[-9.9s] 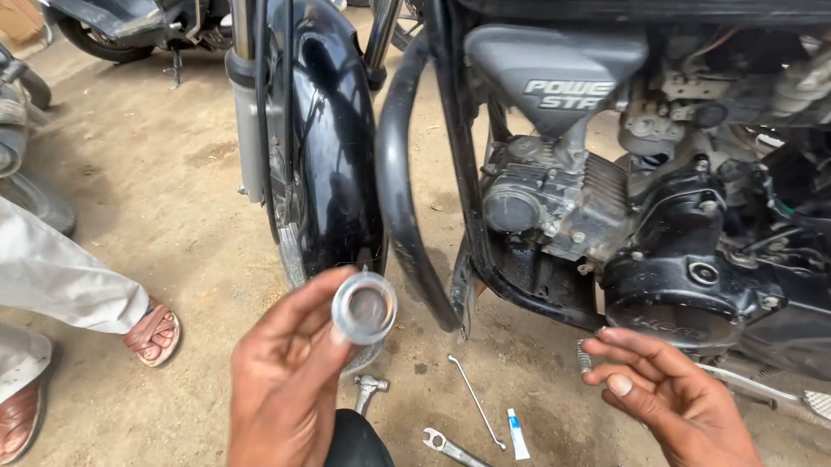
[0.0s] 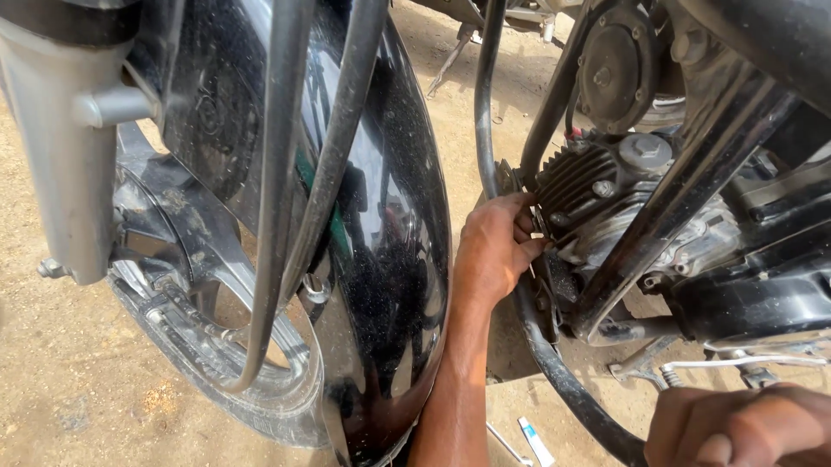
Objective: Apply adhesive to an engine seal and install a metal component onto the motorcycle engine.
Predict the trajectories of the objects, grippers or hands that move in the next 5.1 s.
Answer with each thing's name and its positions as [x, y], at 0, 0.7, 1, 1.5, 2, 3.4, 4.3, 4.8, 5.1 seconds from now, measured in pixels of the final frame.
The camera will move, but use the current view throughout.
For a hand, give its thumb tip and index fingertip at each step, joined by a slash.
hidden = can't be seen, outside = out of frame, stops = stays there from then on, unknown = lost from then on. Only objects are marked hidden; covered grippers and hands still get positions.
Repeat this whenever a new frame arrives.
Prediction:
left hand: [542, 247]/[533, 201] [542, 239]/[534, 203] [540, 245]/[531, 209] [527, 240]/[522, 193] [530, 238]/[498, 179] [546, 228]/[529, 209] [542, 247]/[524, 209] [536, 255]/[523, 213] [541, 259]/[528, 217]

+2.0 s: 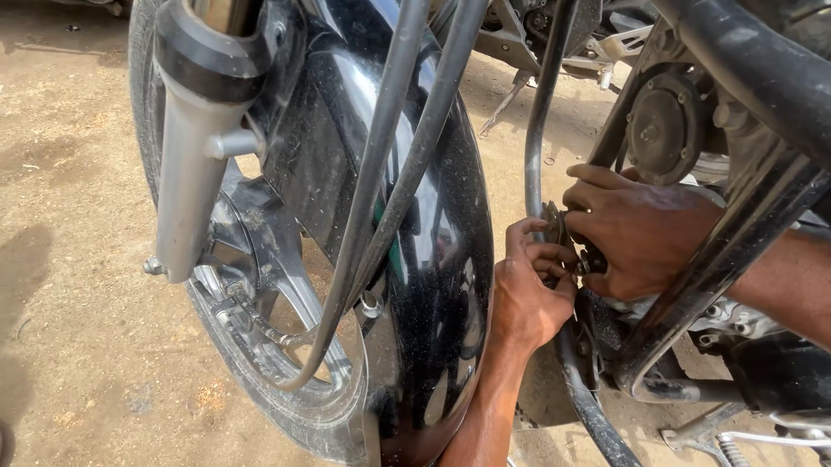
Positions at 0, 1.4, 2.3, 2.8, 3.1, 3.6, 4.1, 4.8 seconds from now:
left hand: [574, 285]/[542, 226] [591, 276]/[573, 256] [586, 294]/[568, 256] [579, 303]/[567, 260] [584, 307]/[572, 264] [575, 309]/[563, 260] [571, 311]/[568, 267] [606, 278]/[567, 223]
right hand: [588, 287]/[590, 233] [609, 273]/[582, 245] [608, 291]/[590, 240] [608, 279]/[598, 241] [617, 268]/[608, 238] [570, 279]/[609, 258] [581, 265]/[616, 238] [591, 284]/[599, 265]

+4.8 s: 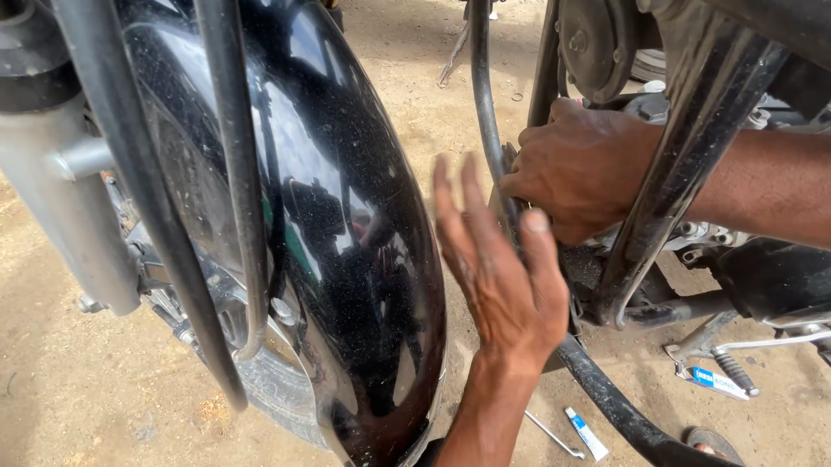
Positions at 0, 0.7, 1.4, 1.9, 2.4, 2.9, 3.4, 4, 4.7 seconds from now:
left hand: [539, 219]/[495, 167] [502, 178]/[475, 140] [530, 210]/[515, 157] [529, 178]/[503, 137] [442, 156]/[444, 111] [489, 243]/[483, 215] [491, 253]/[454, 192] [497, 229]/[464, 188] [507, 234]/[496, 197]
right hand: [544, 223]/[549, 202] [541, 293]/[534, 273] [525, 292]/[521, 272] [522, 294]/[515, 270] [466, 269]/[454, 234] [462, 227]/[457, 189] [508, 209]/[509, 181] [522, 206]/[519, 178] [518, 217]/[485, 169]

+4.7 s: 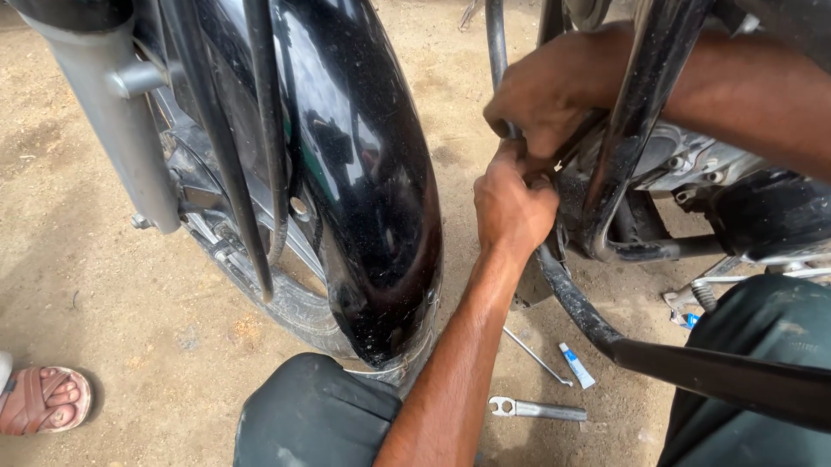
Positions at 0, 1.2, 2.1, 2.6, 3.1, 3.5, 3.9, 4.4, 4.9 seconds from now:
left hand: [534, 180]/[527, 144] [538, 188]/[538, 169] [546, 180]/[530, 162] [524, 185]/[517, 150] [526, 187]/[515, 148] [513, 151]/[482, 124] [523, 179]/[506, 139] [525, 196]/[514, 137] [545, 178]/[538, 163]
right hand: [547, 163]/[519, 115] [510, 158]/[484, 118] [356, 150]/[317, 12] [330, 351]/[222, 389] [311, 297]/[215, 253] [343, 236]/[241, 187] [360, 325]/[263, 337] [368, 328]/[299, 348] [496, 210]/[461, 185]

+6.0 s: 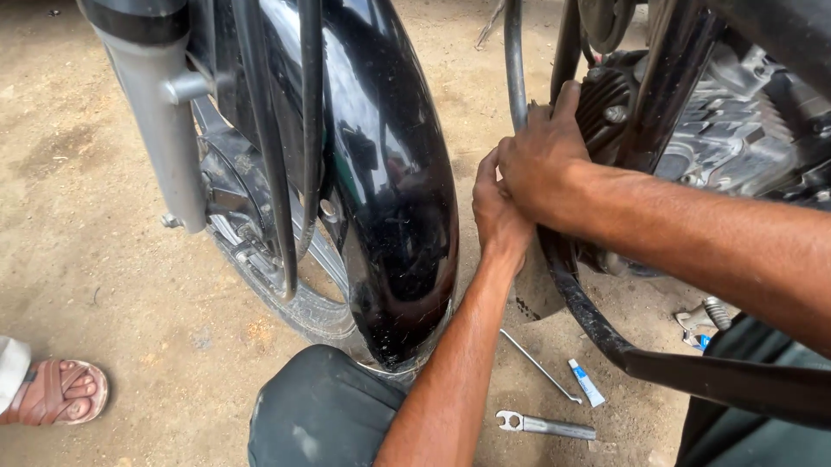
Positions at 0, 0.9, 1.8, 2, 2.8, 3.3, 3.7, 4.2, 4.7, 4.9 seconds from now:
left hand: [538, 175]/[503, 145] [554, 182]/[511, 145] [552, 181]/[518, 145] [551, 179]/[518, 147] [563, 181]/[535, 153] [559, 181]/[539, 157] [570, 192]/[543, 172] [563, 201]/[567, 158] [569, 194]/[574, 149] [570, 194]/[569, 147]
right hand: [528, 205]/[530, 156] [564, 191]/[559, 149] [559, 182]/[555, 153] [561, 186]/[559, 156] [551, 193]/[551, 150] [568, 207]/[553, 151] [585, 211]/[557, 160] [558, 120]/[552, 87] [557, 113]/[575, 89] [560, 112]/[573, 87]

